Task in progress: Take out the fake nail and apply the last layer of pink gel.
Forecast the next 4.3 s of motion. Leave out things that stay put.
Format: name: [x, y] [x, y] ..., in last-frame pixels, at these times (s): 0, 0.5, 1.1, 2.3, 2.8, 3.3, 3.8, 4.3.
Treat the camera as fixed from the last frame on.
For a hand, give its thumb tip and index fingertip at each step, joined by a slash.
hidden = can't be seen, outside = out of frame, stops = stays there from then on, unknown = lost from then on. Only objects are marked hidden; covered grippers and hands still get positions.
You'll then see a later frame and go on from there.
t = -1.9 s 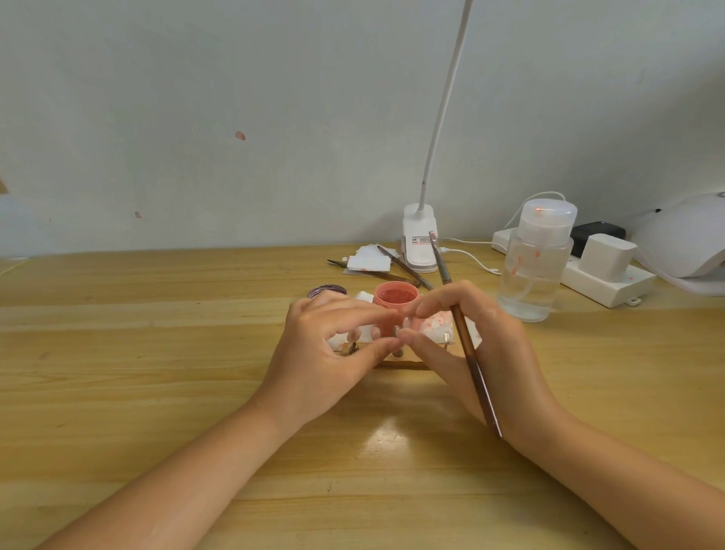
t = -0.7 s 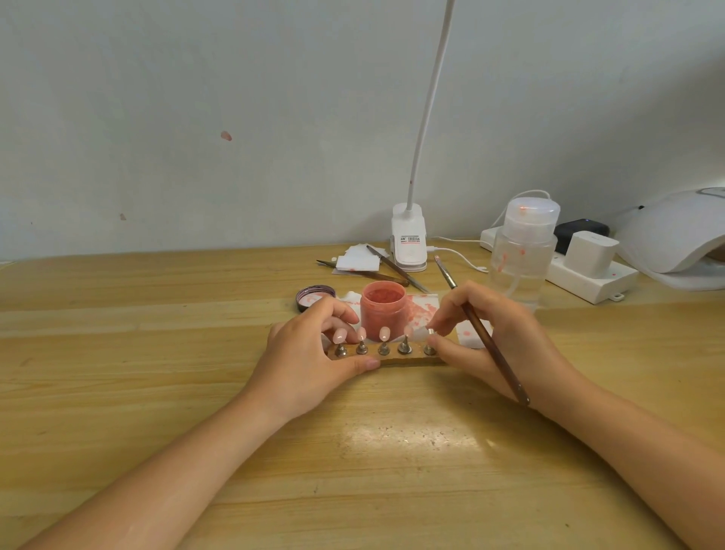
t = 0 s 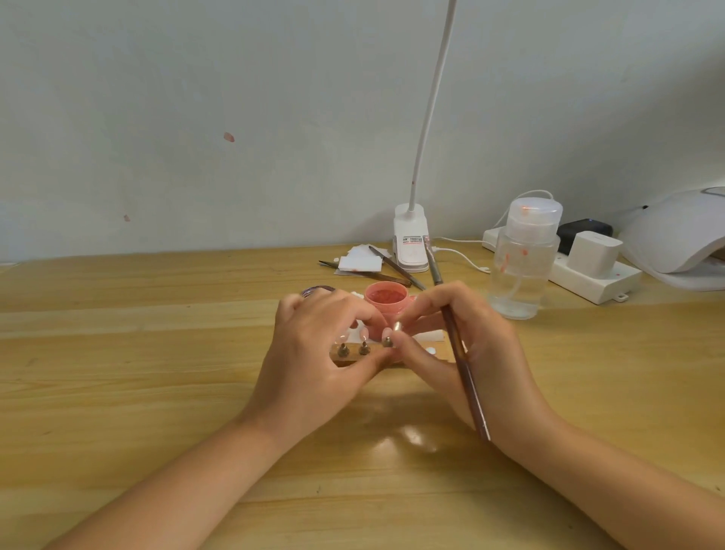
brown-handled nail brush: [458, 344] [501, 334] [426, 244] [493, 273] [482, 334] [484, 331] [480, 329] [478, 320]
fake nail on metal peg: [393, 332] [374, 321] [359, 307] stops
left hand: [408, 345]/[391, 322] [379, 327]/[388, 319] [360, 313]/[370, 308] [360, 313]/[368, 304] [361, 315]/[369, 296] [361, 315]/[365, 288] [360, 316]/[369, 295] [362, 316]/[366, 294]
right hand: [385, 337]/[408, 320] [455, 273]/[403, 287] [372, 236]/[408, 263] [446, 226]/[412, 250] [430, 273]/[390, 323] [431, 274]/[395, 326] [426, 274]/[394, 327] [439, 265]/[396, 317]

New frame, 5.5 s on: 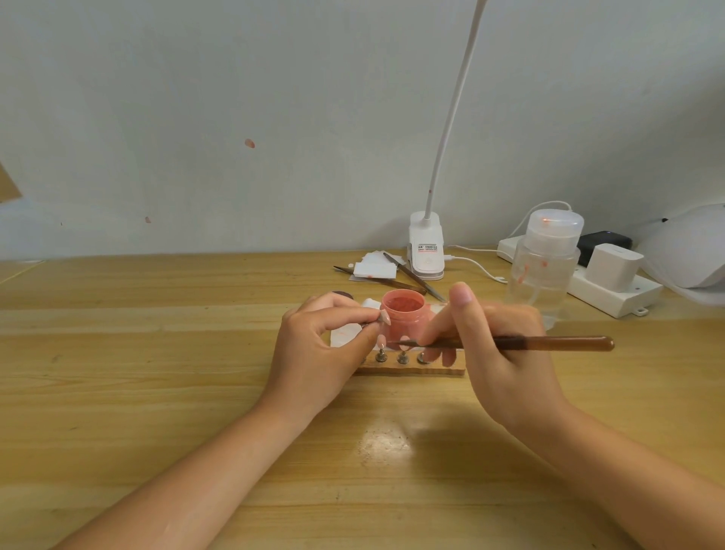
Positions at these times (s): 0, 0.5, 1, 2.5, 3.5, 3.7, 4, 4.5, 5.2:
brown-handled nail brush: [501, 342] [497, 343] [488, 339] [515, 325] [499, 330] [508, 327] [502, 329] [519, 327] [453, 341]
fake nail on metal peg: [383, 318] [383, 318] [382, 318] [384, 319] [380, 317] [380, 317] [381, 318] [381, 316] [396, 326]
left hand: [379, 323]/[387, 304] [378, 327]/[390, 308] [377, 326]/[389, 312] [389, 323]/[390, 301] [382, 323]/[391, 309] [382, 323]/[389, 306] [381, 323]/[386, 307] [380, 322]/[389, 312] [412, 337]/[405, 290]
right hand: [454, 287]/[411, 338] [449, 289]/[410, 338] [445, 285]/[408, 331] [471, 264]/[424, 326] [462, 270]/[414, 322] [467, 265]/[417, 315] [461, 263]/[414, 320] [489, 259]/[424, 303] [385, 334]/[401, 310]

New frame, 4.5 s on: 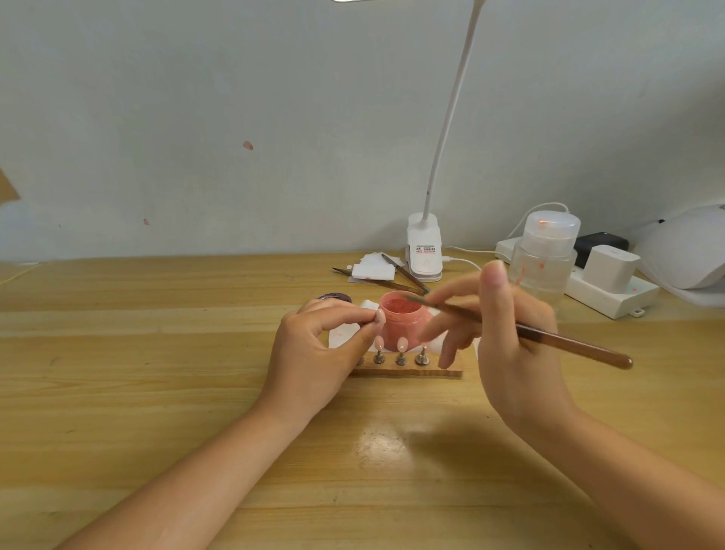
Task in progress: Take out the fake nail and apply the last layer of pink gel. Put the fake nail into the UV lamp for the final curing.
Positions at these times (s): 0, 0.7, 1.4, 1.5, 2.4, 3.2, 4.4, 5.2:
brown-handled nail brush: [515, 329] [450, 343] [502, 342] [499, 348] [494, 373] hidden [503, 311] [503, 311]
wooden stand with fake nails: [401, 366] [401, 366] [402, 365] [401, 365] [403, 363] [690, 333] outside outside
fake nail on metal peg: [423, 355] [423, 355] [423, 355] [423, 355] [423, 355] [722, 307] hidden hidden
fake nail on metal peg: [378, 318] [393, 328] [447, 352] [447, 355] [447, 357] outside hidden hidden
left hand: [378, 324]/[387, 314] [409, 338]/[402, 291] [403, 370]/[380, 316] [397, 371]/[380, 319] [389, 370]/[385, 329] [702, 355]/[642, 293] outside outside
right hand: [485, 261]/[421, 305] [383, 336]/[399, 312] [434, 345]/[445, 327] [432, 352]/[442, 335] [478, 336]/[452, 335] [681, 364]/[681, 361] outside outside

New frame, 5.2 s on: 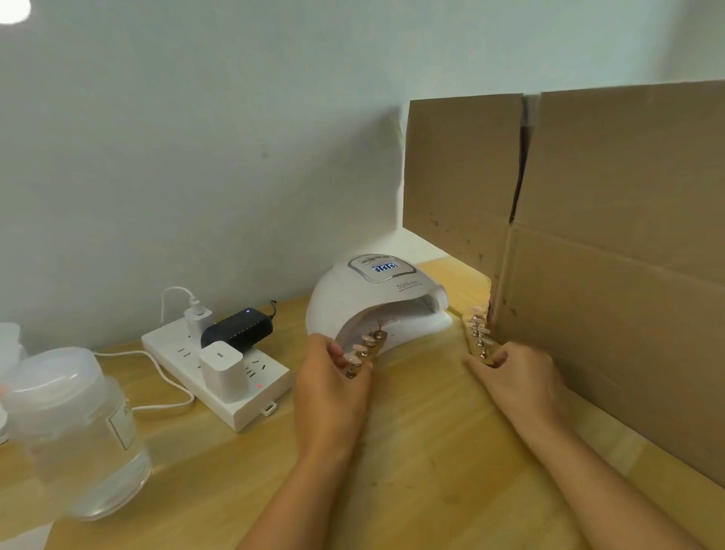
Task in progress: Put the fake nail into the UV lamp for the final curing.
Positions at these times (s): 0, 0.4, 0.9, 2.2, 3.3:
wooden stand with fake nails: [362, 355] [363, 355] [366, 354] [392, 319] [380, 314]
wooden stand with fake nails: [480, 338] [467, 319] [452, 275] [452, 275] hidden
left hand: [367, 359]/[344, 355] [367, 359]/[346, 355] [367, 359]/[346, 353] [363, 354]/[329, 309] [343, 357]/[324, 308]
right hand: [466, 351]/[491, 372] [440, 322]/[469, 354] [416, 352]/[405, 350] [406, 308]/[399, 303] [381, 254]/[364, 253]

